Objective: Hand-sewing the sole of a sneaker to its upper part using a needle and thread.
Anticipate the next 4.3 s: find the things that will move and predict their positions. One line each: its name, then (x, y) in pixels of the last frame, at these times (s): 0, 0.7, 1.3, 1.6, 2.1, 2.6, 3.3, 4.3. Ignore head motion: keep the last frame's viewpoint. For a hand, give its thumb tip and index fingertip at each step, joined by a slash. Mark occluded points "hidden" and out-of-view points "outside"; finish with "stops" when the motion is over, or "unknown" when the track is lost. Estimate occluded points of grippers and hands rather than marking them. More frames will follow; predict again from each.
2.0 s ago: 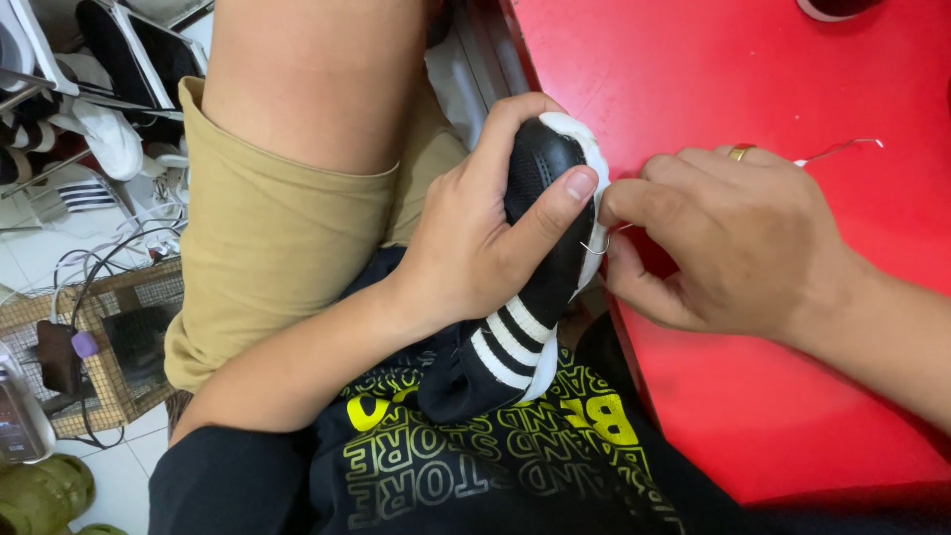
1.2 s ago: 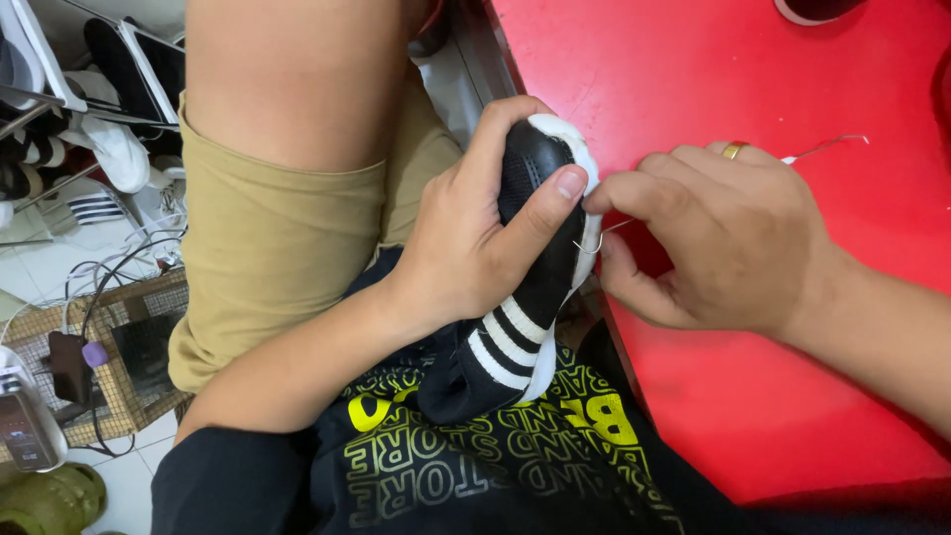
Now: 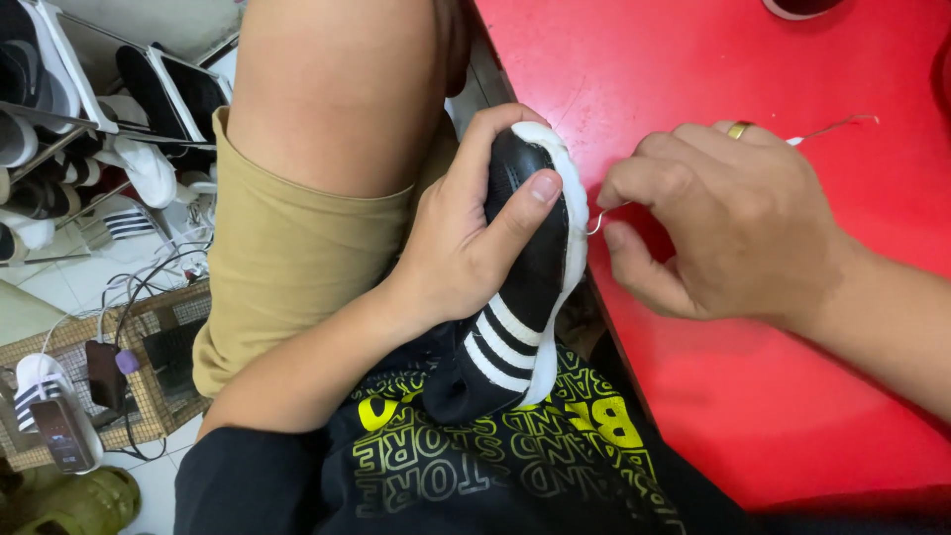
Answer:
curved needle with thread: (597, 224) (594, 226) (591, 218) (589, 217) (594, 211) (596, 214) (597, 198) (596, 187)
right hand: (616, 211)/(619, 178) (614, 190)/(624, 184) (622, 175)/(618, 176) (620, 178)/(615, 179) (633, 178)/(620, 174) (639, 177)/(624, 177) (627, 167)/(625, 166) (634, 168)/(613, 157)

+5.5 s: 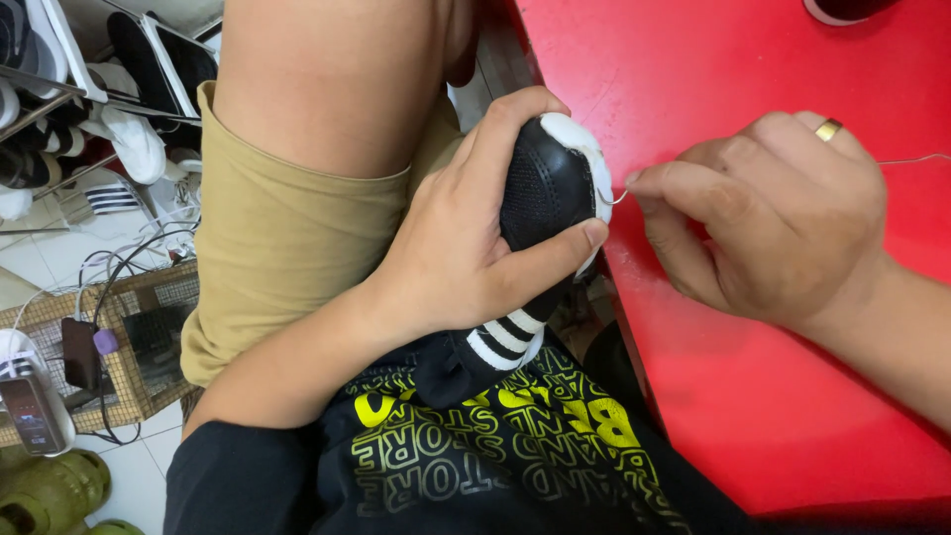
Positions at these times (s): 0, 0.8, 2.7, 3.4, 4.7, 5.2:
black sneaker with white stripes: (542, 238) (551, 229) (578, 75) (568, 36) (600, 45) (600, 43)
curved needle with thread: (620, 198) (629, 190) (671, 199) (671, 186) (642, 151) (635, 155)
left hand: (590, 230)/(559, 109) (604, 251)/(570, 114) unknown
right hand: (663, 169)/(649, 168) (666, 165)/(659, 166) (564, 260)/(585, 167) (575, 253)/(589, 152) (683, 159)/(679, 136) (673, 169)/(674, 150)

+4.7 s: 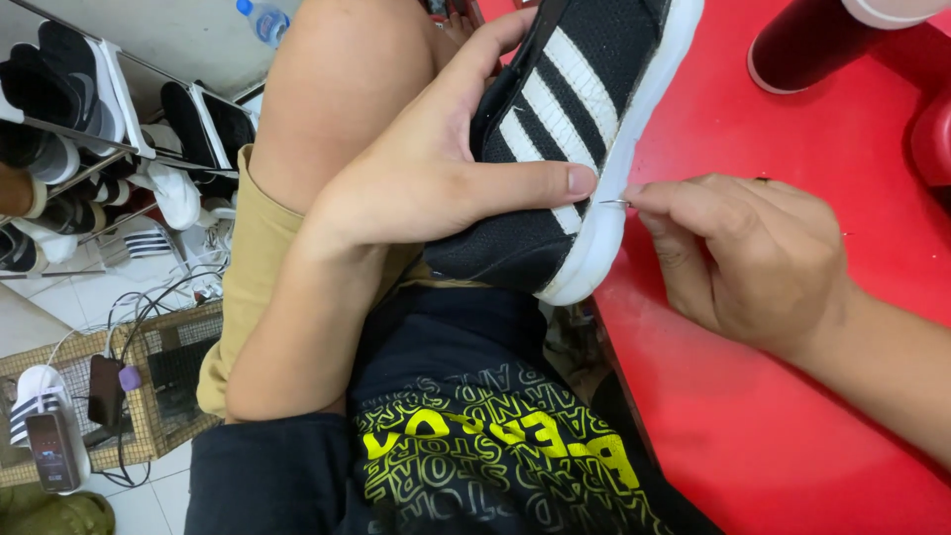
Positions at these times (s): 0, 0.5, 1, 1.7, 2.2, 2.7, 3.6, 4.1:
left hand: (583, 185)/(558, 18) (584, 188)/(554, 10) (584, 199)/(538, 8) (593, 191)/outside stops
right hand: (654, 209)/(648, 189) (648, 217)/(647, 201) (649, 225)/(640, 212) (644, 225)/(635, 218) (642, 228)/(635, 217) (641, 228)/(631, 220) (643, 220)/(637, 213) (643, 229)/(634, 221)

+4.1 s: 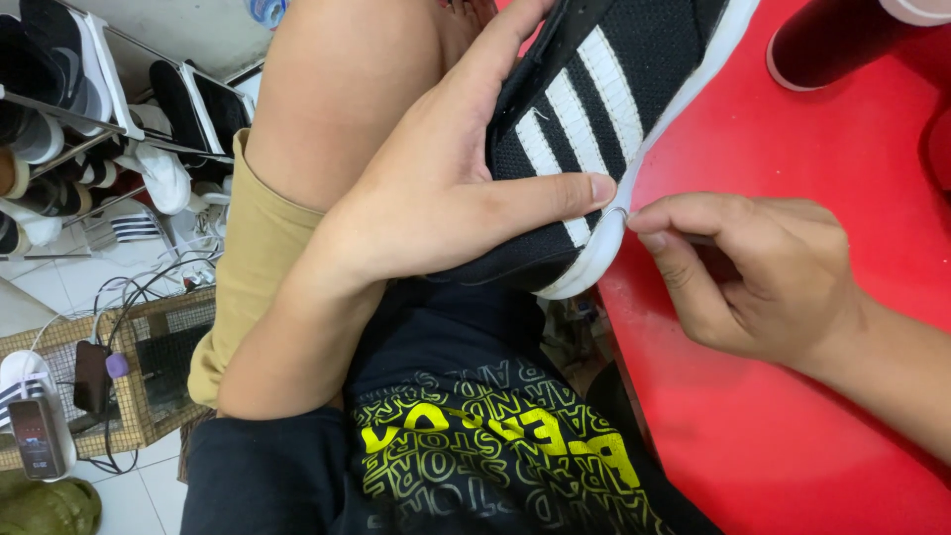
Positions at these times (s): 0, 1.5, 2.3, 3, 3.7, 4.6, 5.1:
black sneaker with white stripes: (594, 116) (591, 114) (591, 112) (588, 112) (593, 112) (618, 121) (610, 117)
curved needle with thread: (623, 210) (622, 213) (623, 207) (621, 214) (637, 223) (620, 255) (636, 238)
left hand: (608, 188)/outside (605, 183)/outside (605, 179)/outside (601, 178)/outside (609, 180)/outside (628, 202)/outside (620, 200)/outside
right hand: (654, 229)/(645, 220) (652, 227)/(646, 220) (655, 221)/(646, 213) (653, 228)/(643, 222) (641, 237)/(654, 211) (638, 248)/(654, 240) (655, 235)/(661, 229)

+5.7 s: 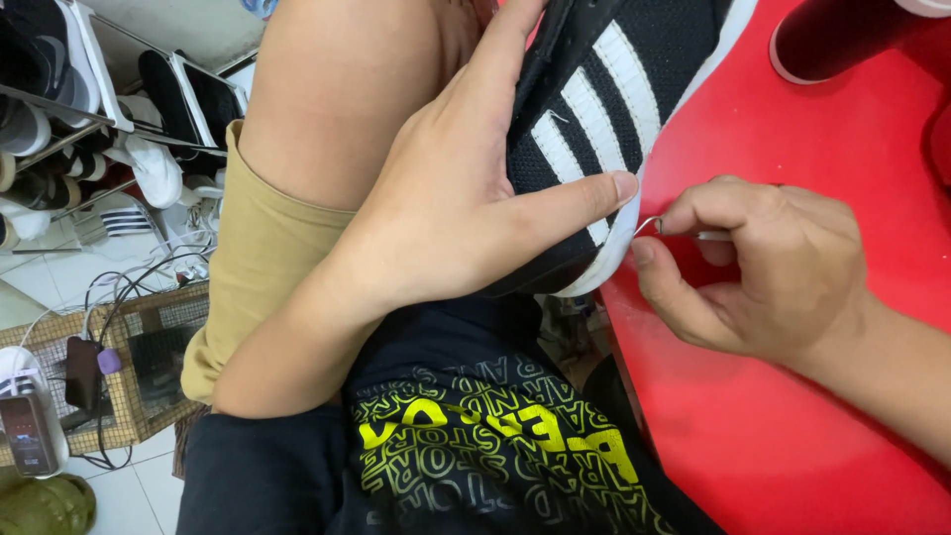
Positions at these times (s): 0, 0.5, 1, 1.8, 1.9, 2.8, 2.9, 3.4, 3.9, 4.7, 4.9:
curved needle with thread: (649, 221) (645, 205) (633, 201) (630, 206) (630, 206) (627, 211) (630, 204) (630, 207) (631, 208) (631, 208) (618, 236)
right hand: (645, 232)/(680, 219) (673, 226)/(670, 203) (676, 213)/(666, 198) (671, 219)/(658, 208) (671, 220)/(658, 208) (670, 219)/(658, 210) (672, 214)/(662, 204) (671, 213)/(662, 209) (674, 216)/(662, 207) (674, 217)/(661, 208) (669, 235)/(652, 231)

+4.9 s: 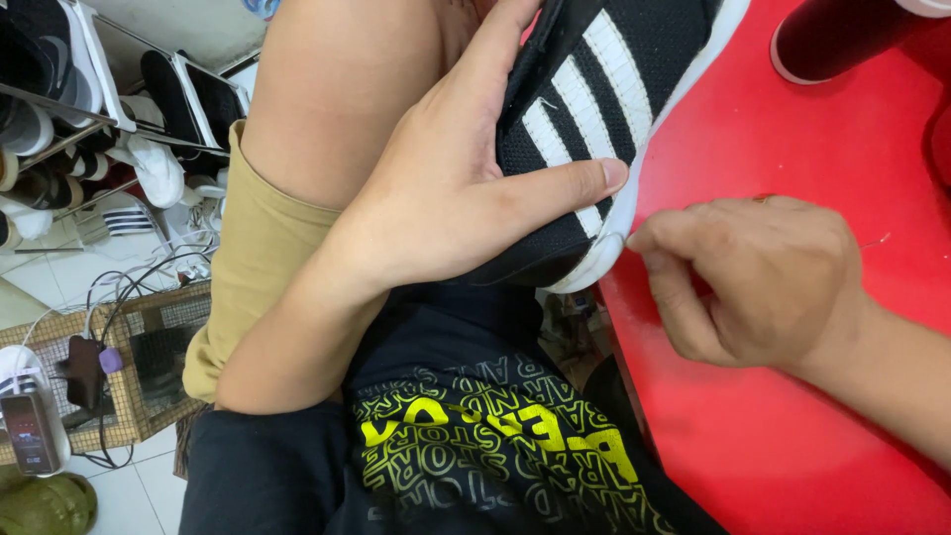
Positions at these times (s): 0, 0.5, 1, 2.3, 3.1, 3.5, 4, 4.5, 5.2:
curved needle with thread: (618, 235) (629, 206) (627, 217) (623, 224) (638, 195) (643, 194) (616, 205) (612, 207) (620, 203)
left hand: (609, 174)/outside (610, 170)/outside (610, 167)/outside (606, 161)/outside (610, 158)/outside (606, 155)/outside (609, 166)/outside (612, 172)/outside (616, 171)/outside
right hand: (670, 234)/(653, 230) (670, 215)/(660, 207) (671, 221)/(660, 218) (686, 210)/(662, 195) (693, 188)/(679, 182) (675, 191)/(677, 185) (657, 216)/(651, 196) (653, 222)/(641, 197) (660, 216)/(652, 194)

